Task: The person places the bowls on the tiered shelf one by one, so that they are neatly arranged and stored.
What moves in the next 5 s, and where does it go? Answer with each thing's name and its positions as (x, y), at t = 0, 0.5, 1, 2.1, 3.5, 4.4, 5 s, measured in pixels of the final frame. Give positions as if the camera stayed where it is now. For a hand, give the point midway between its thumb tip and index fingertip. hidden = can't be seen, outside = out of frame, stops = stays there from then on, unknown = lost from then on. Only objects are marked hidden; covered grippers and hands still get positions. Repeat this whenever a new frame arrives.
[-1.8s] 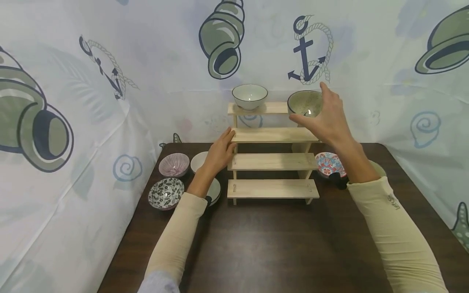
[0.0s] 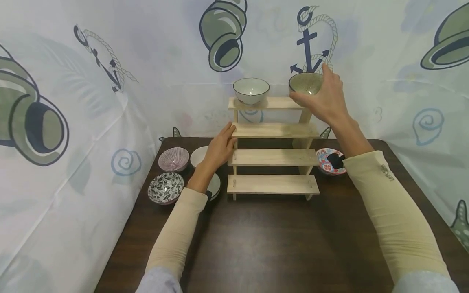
olive green bowl with dark rim: (306, 86) (302, 87) (300, 87) (294, 86) (296, 90) stops
right hand: (301, 77) (298, 77) (295, 77) (287, 77) (292, 85) unknown

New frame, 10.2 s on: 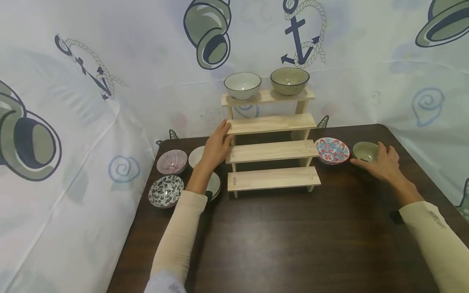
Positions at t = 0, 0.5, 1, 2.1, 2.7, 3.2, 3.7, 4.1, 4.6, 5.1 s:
olive green bowl with blue motif: (366, 153) (365, 152) (367, 154) (373, 147) (370, 145) (366, 144) (359, 146) (354, 146) (343, 150) (337, 145)
right hand: (360, 149) (361, 150) (363, 150) (369, 141) (363, 137) (362, 136) (360, 136) (356, 135) (345, 136) (332, 135)

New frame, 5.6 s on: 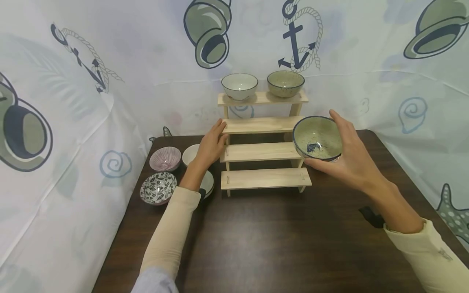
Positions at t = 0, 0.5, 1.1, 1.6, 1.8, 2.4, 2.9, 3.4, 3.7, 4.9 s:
olive green bowl with blue motif: (318, 139) (309, 137) (297, 135) (290, 129) (286, 127) (276, 127) (267, 125) (258, 127) (252, 129) (245, 121)
right hand: (311, 136) (302, 133) (291, 131) (283, 124) (280, 122) (269, 122) (260, 120) (250, 123) (245, 126) (239, 118)

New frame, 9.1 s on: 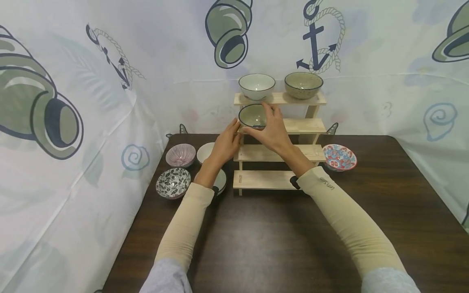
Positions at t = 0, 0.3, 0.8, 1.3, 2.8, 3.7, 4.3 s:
right hand: (247, 116) (249, 117) (262, 122) (272, 126) (305, 132) (320, 133) (332, 137)

